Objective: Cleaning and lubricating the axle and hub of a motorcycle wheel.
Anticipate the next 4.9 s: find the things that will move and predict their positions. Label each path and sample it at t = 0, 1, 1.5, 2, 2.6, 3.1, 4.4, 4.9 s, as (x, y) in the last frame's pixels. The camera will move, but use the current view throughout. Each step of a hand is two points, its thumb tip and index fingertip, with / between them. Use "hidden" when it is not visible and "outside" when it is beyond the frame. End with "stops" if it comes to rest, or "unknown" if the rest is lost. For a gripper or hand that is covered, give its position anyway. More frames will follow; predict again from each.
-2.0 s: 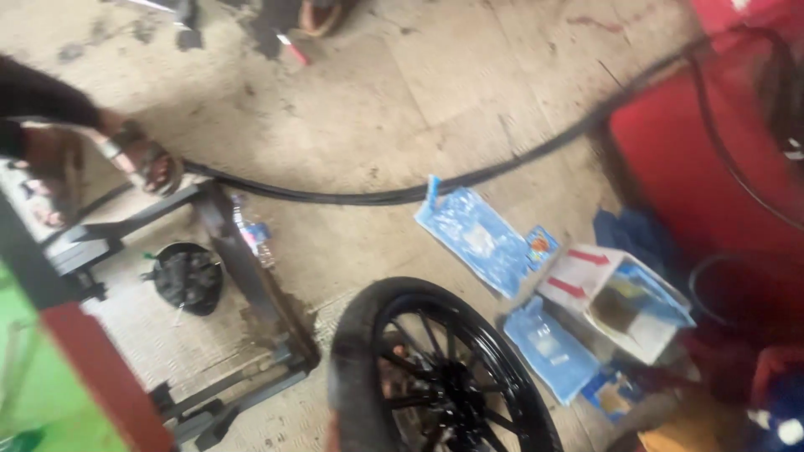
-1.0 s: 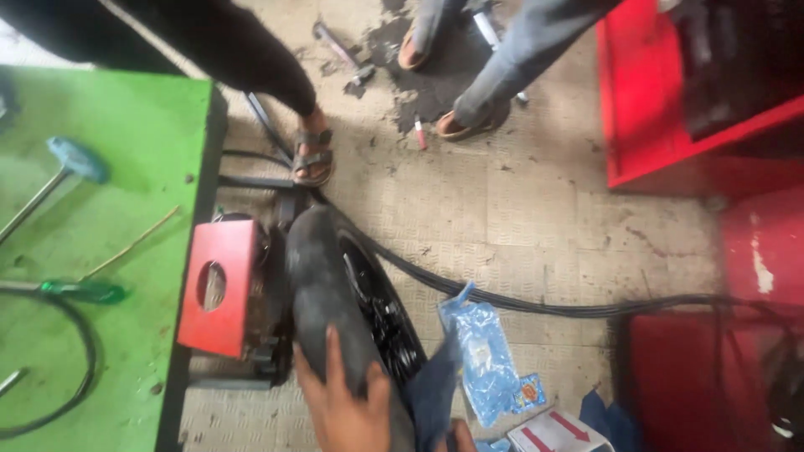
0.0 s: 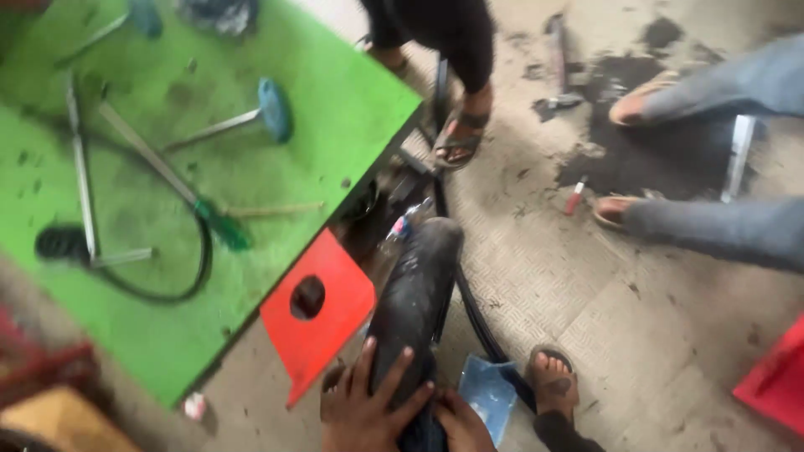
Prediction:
black spoked motorcycle wheel with tire: (412, 314) hidden hidden (415, 296) outside outside outside outside
blue rag with yellow triangles: (421, 421) hidden hidden (390, 374) outside outside outside outside
small red-handled brush: (575, 196) (575, 196) (575, 196) (576, 182) (570, 276) (497, 413) (463, 421) (462, 407)
right hand: (449, 443)/(439, 432) (554, 233)/(563, 215) (536, 218)/(560, 180) (545, 228)/(567, 187) (572, 277)/(577, 276) (506, 398)/(495, 394) (468, 403)/(458, 402) (468, 399)/(454, 392)

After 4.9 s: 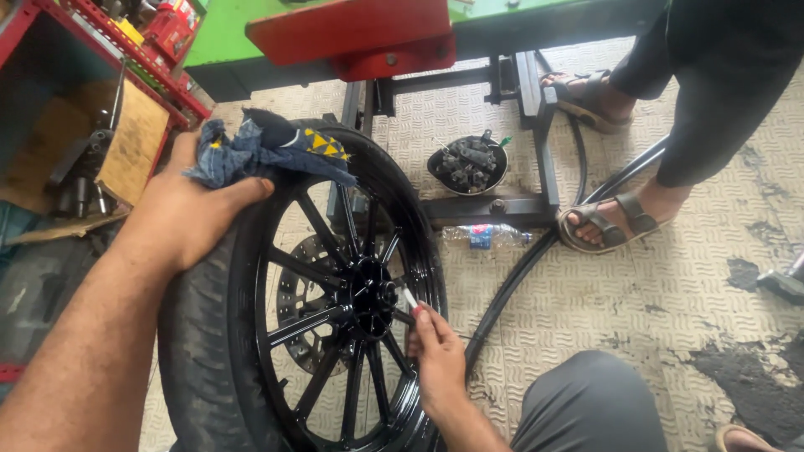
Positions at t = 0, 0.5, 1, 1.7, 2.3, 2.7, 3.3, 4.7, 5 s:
small red-handled brush: (412, 303) (401, 305) (402, 309) (406, 316) (407, 322) (411, 324) (405, 322) (408, 322) (414, 314)
right hand: (420, 316)/(411, 308) (413, 317)/(401, 311) (409, 323)/(404, 312) (417, 322)/(410, 312) (421, 331)/(410, 331) (417, 335)/(414, 332) (418, 332)/(415, 329) (417, 332)/(414, 328) (423, 325)/(421, 320)

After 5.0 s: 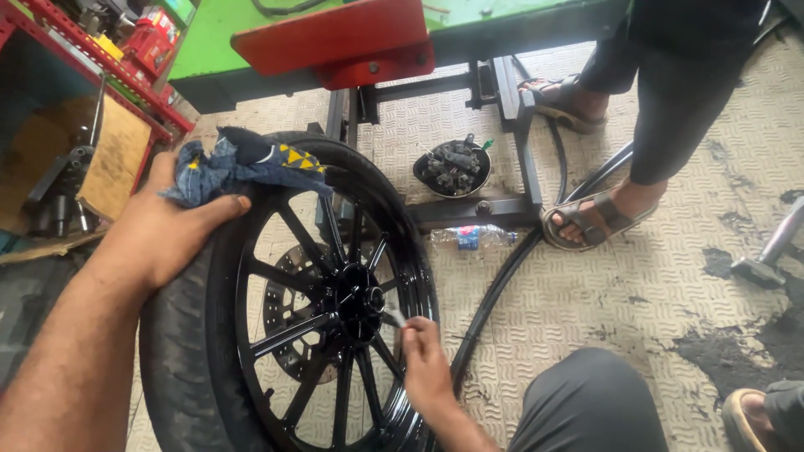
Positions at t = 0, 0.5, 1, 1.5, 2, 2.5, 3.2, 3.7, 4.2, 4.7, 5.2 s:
black spoked motorcycle wheel with tire: (309, 305) (312, 305) (312, 306) (312, 302) (323, 299) (323, 298) (324, 301) (324, 305) stops
blue rag with yellow triangles: (241, 167) (244, 168) (247, 172) (269, 181) (280, 190) (283, 191) (294, 190) (305, 189) (305, 187) (312, 183) (320, 182)
small red-handled brush: (401, 320) (397, 326) (399, 325) (436, 349) (417, 348) (406, 352) (417, 343) (417, 352) (405, 346) (402, 357) (406, 354)
left hand: (241, 207)/(188, 164) (241, 208)/(189, 167) (250, 216)/(203, 157) (263, 234)/(248, 171) (277, 240)/(263, 175) (281, 242)/(265, 178) (290, 243)/(273, 174) (296, 241)/(278, 171) (299, 239)/(282, 167) (303, 234)/(285, 162) (306, 232)/(290, 163)
right hand: (410, 331)/(407, 326) (405, 334)/(401, 329) (410, 324)/(406, 323) (429, 351)/(437, 341) (408, 354)/(415, 341) (405, 350)/(415, 346) (414, 345)/(423, 343) (415, 353)/(424, 350) (404, 370)/(412, 367) (403, 377)/(410, 375) (404, 376)/(414, 377)

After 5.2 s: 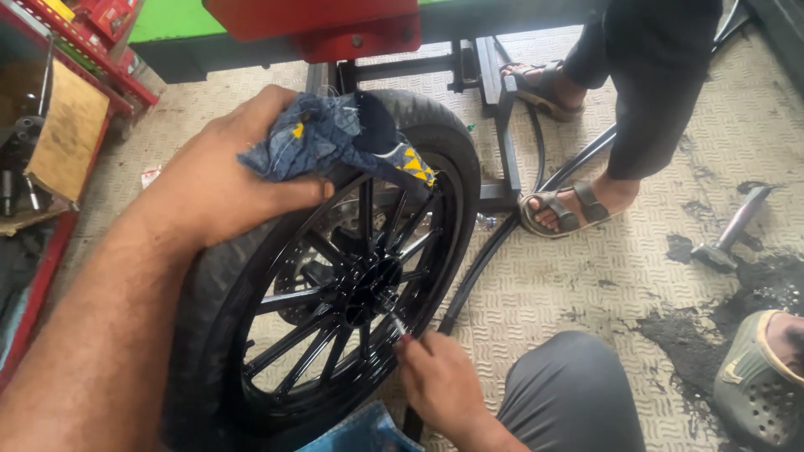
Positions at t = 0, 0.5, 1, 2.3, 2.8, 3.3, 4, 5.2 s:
blue rag with yellow triangles: (337, 138) (334, 138) (337, 136) (342, 138) (344, 138) (346, 135) (353, 137) (352, 143)
left hand: (319, 193)/(303, 114) (322, 191)/(307, 114) (322, 193)/(306, 113) (326, 192)/(310, 113) (329, 192)/(310, 112) (329, 191)/(312, 109) (338, 191)/(323, 108) (342, 195)/(325, 110)
right hand: (400, 352)/(411, 353) (411, 349)/(409, 341) (412, 331)/(418, 326) (414, 324)/(423, 322) (411, 324)/(422, 323) (412, 321)/(420, 322) (414, 324)/(424, 323) (411, 341)/(416, 332)

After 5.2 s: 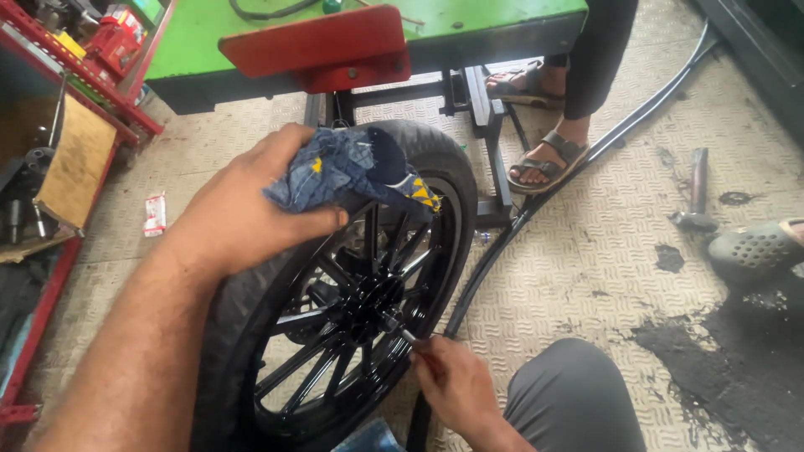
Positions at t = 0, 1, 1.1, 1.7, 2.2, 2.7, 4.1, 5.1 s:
blue rag with yellow triangles: (349, 171) (355, 170) (358, 171) (294, 209) (251, 253) (228, 261) (240, 250) (280, 197)
small red-handled brush: (410, 338) (409, 338) (410, 341) (405, 350) (397, 360) (391, 369) (389, 373) (381, 368)
left hand: (341, 220)/(323, 141) (343, 219)/(326, 142) (344, 220)/(327, 143) (289, 265)/(273, 187) (243, 303)/(214, 219) (213, 312)/(180, 235) (228, 300)/(200, 228) (272, 240)/(236, 180)
right hand: (415, 358)/(420, 349) (413, 365)/(423, 365) (414, 369)/(420, 363) (414, 351)/(417, 350) (411, 359)/(410, 359) (404, 370)/(403, 377) (403, 382)/(405, 383) (379, 384)/(378, 385)

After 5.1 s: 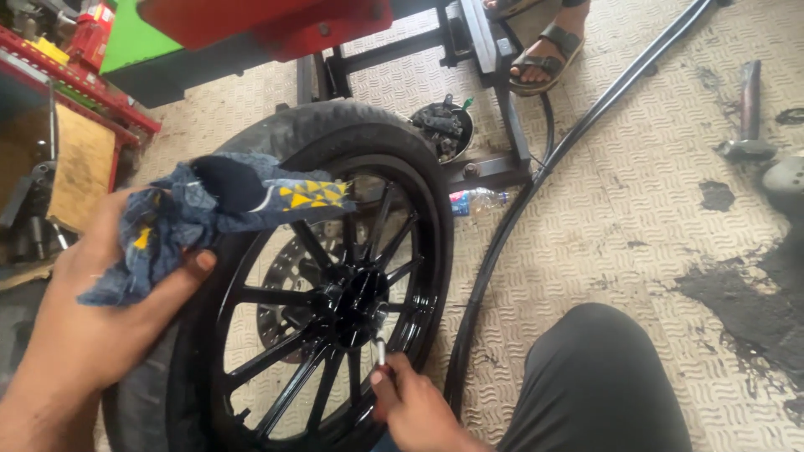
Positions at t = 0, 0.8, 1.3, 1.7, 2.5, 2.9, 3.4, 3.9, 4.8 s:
small red-handled brush: (381, 355) (379, 356) (378, 358) (381, 355) (376, 357) (372, 356) (387, 355) (399, 347) (407, 323)
left hand: (207, 260)/(157, 202) (201, 261)/(148, 205) (203, 258)/(151, 203) (205, 257)/(153, 201) (212, 254)/(159, 199) (219, 256)/(166, 202) (220, 257)/(169, 202) (225, 265)/(174, 204) (226, 263)/(174, 205)
right hand: (377, 373)/(380, 371) (380, 373)/(384, 367) (374, 375)/(385, 365) (370, 374)/(380, 371) (366, 373)/(374, 372) (364, 373)/(372, 371) (381, 368)/(386, 369) (397, 364)/(408, 357) (411, 340)/(412, 321)

